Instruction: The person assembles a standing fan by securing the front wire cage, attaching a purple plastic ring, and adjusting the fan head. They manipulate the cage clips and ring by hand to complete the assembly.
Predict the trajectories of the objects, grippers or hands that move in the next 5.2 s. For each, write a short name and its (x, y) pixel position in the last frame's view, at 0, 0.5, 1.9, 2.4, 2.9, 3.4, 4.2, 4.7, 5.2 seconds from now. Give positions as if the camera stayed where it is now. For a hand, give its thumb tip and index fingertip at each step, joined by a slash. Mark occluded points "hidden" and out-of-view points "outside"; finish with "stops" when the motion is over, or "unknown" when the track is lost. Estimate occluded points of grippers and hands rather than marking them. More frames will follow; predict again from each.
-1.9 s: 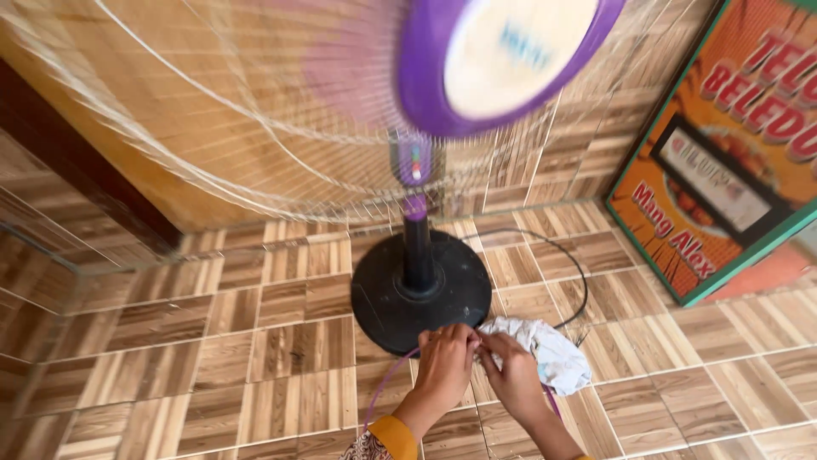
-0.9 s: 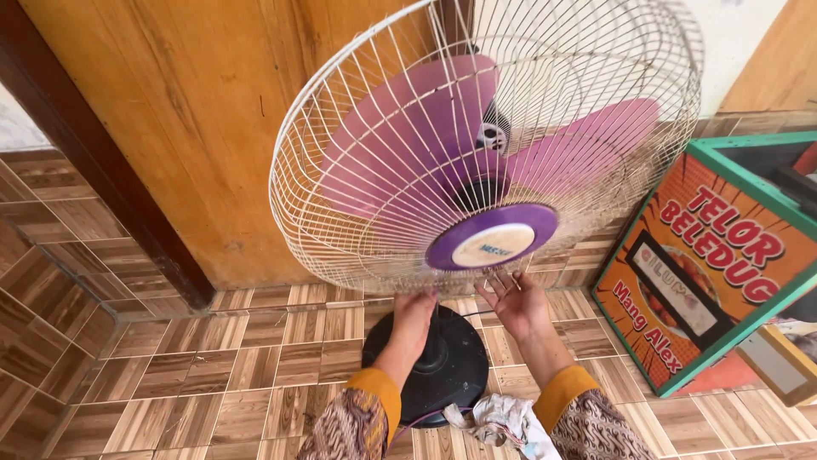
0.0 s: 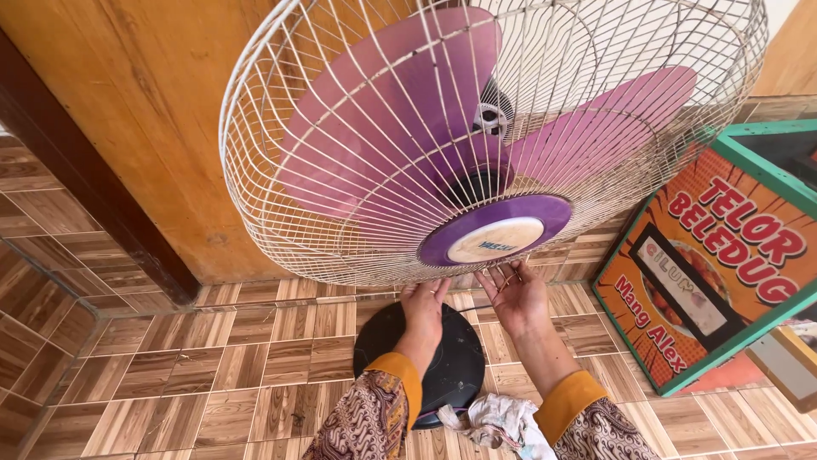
left hand: (431, 280)/(428, 271) (439, 275)/(436, 269) (432, 270)/(423, 263) (428, 267)/(429, 265) (427, 270)/(422, 263) (428, 270)/(431, 264) (428, 268)/(423, 259) stops
right hand: (524, 263)/(514, 264) (494, 276)/(489, 265) (450, 265)/(451, 263) (444, 264)/(439, 259) (441, 263)/(436, 254) (445, 274)/(450, 256) (439, 267)/(440, 250) stops

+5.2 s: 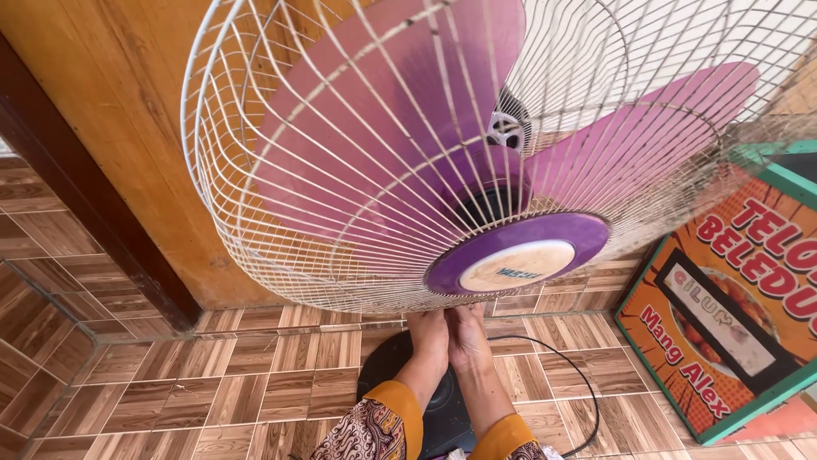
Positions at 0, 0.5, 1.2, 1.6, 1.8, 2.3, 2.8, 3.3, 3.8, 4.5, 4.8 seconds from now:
purple standing fan with wire cage: (507, 236) (507, 234) (522, 234) (508, 238) (507, 238) (509, 240) (509, 239) (512, 231) (519, 234) (549, 243) (530, 221)
left hand: (439, 294)/(437, 286) (441, 294)/(438, 287) (445, 296)/(439, 288) (438, 295)/(439, 291) (441, 295)/(448, 294) (442, 300)/(450, 297) (440, 300)/(451, 302) (442, 294)/(450, 304) (442, 293)/(445, 289) (447, 304)/(447, 299) (443, 293)/(441, 294)
right hand: (448, 294)/(451, 276) (450, 295)/(445, 282) (459, 296)/(468, 282) (455, 299)/(466, 285) (455, 298)/(463, 288) (457, 299)/(458, 292) (455, 304)/(452, 296) (454, 295)/(455, 291) (454, 294)/(454, 287) (454, 304)/(450, 304) (455, 306)/(459, 302)

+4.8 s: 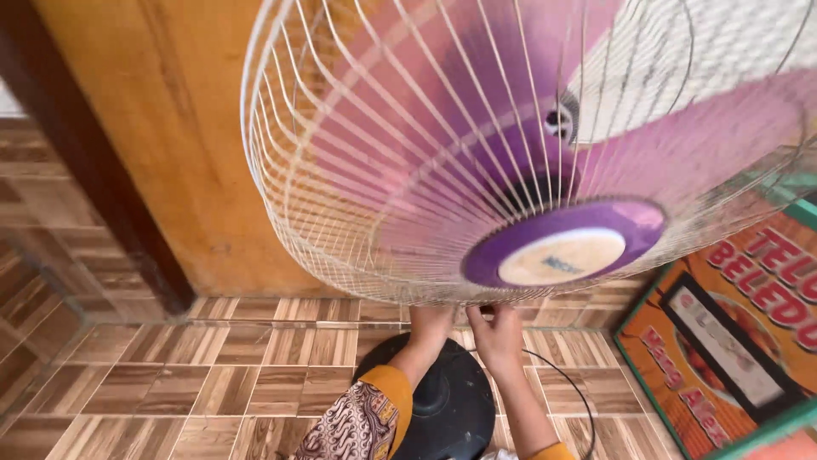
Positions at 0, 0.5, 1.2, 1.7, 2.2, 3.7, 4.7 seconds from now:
purple standing fan with wire cage: (553, 227) (499, 184) (469, 194) (457, 189) (447, 188) (443, 183) (492, 175)
left hand: (456, 294)/(453, 295) (460, 295)/(456, 284) (457, 303)/(446, 302) (461, 297)/(448, 287) (446, 300)/(433, 297) (440, 294)/(440, 294) (453, 294)/(456, 292)
right hand: (470, 308)/(473, 304) (486, 310)/(485, 310) (478, 305)/(474, 295) (478, 314)/(475, 304) (482, 308)/(474, 300) (468, 302)/(470, 280) (462, 293)/(457, 284)

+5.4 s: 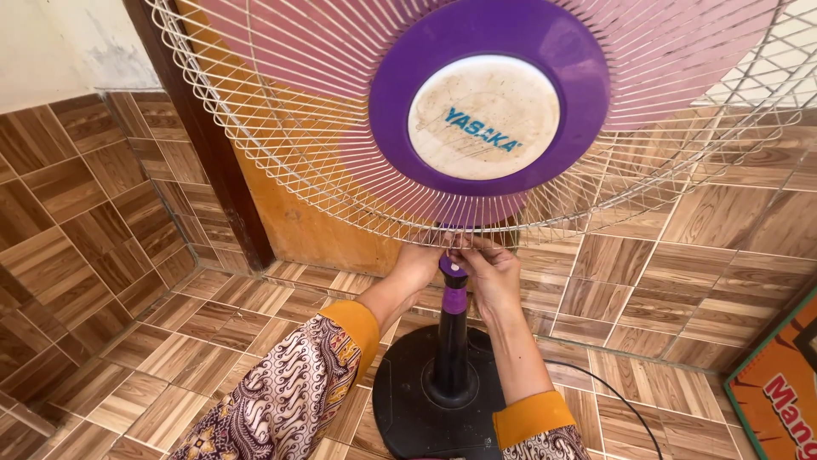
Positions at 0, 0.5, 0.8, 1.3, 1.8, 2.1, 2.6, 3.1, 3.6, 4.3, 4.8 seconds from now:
purple standing fan with wire cage: (485, 102) (473, 102) (455, 95) (457, 101) (464, 94) (459, 96) (470, 102) (475, 90) (489, 87) stops
left hand: (447, 246)/(452, 242) (437, 248)/(438, 252) (426, 244)/(427, 243) (424, 245)/(429, 239) (428, 238)/(434, 246) (424, 241)/(428, 254) (453, 236)/(434, 230) (436, 240)/(431, 248) (440, 244)/(440, 242) (432, 246)/(432, 248) (440, 248)/(441, 241)
right hand: (464, 244)/(462, 236) (499, 251)/(496, 246) (503, 241)/(496, 233) (470, 252)/(463, 245) (477, 250)/(479, 254) (476, 253)/(476, 258) (470, 248)/(474, 223) (477, 242)/(472, 232) (486, 245)/(477, 235) (486, 240)/(475, 228) (480, 246)/(475, 229)

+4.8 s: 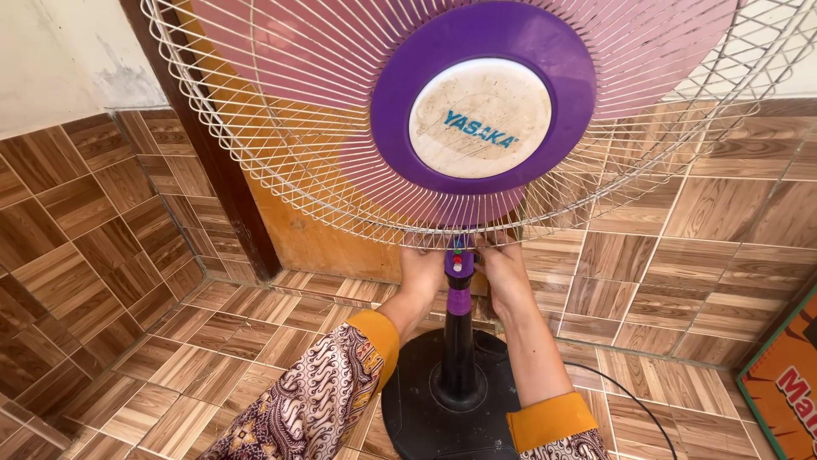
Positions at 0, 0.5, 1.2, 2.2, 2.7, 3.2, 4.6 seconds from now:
purple standing fan with wire cage: (481, 101) (481, 119) (501, 90) stops
purple plastic ring: hidden outside outside outside (437, 340) (485, 459) outside
left hand: (443, 252)/(443, 245) (441, 252)/(441, 251) (423, 318)/(433, 303) (443, 435)/(437, 439) (254, 384)/(260, 349) (300, 414)/(316, 386) outside
right hand: (481, 248)/(476, 232) (487, 250)/(492, 232) outside outside (663, 358)/(654, 364) outside unknown

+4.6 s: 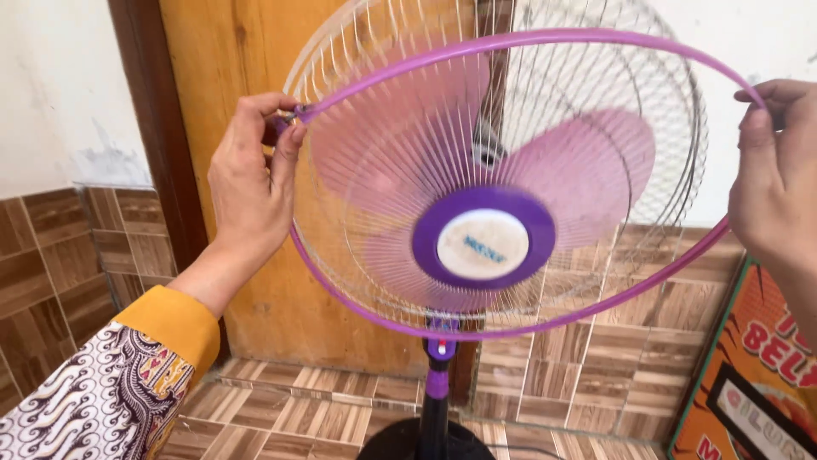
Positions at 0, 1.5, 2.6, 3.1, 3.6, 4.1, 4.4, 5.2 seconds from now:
purple standing fan with wire cage: (483, 234) (483, 234) (483, 234) (480, 252) (487, 255) (482, 235) stops
purple plastic ring: (523, 183) (494, 193) (478, 155) (485, 148) (498, 157) (493, 179) (494, 181) (482, 179)
left hand: (303, 123)/(288, 109) outside (271, 46)/outside (253, 131)/(248, 68) (271, 226)/(256, 182) (302, 280)/(298, 254) (324, 303)/(321, 277) (357, 333)/(358, 309)
right hand: (765, 109)/(763, 98) outside (646, 6)/outside (694, 27)/(668, 18) (720, 149)/(709, 113) (645, 280)/(660, 244) (596, 315)/(598, 288) (577, 318)/(575, 304)

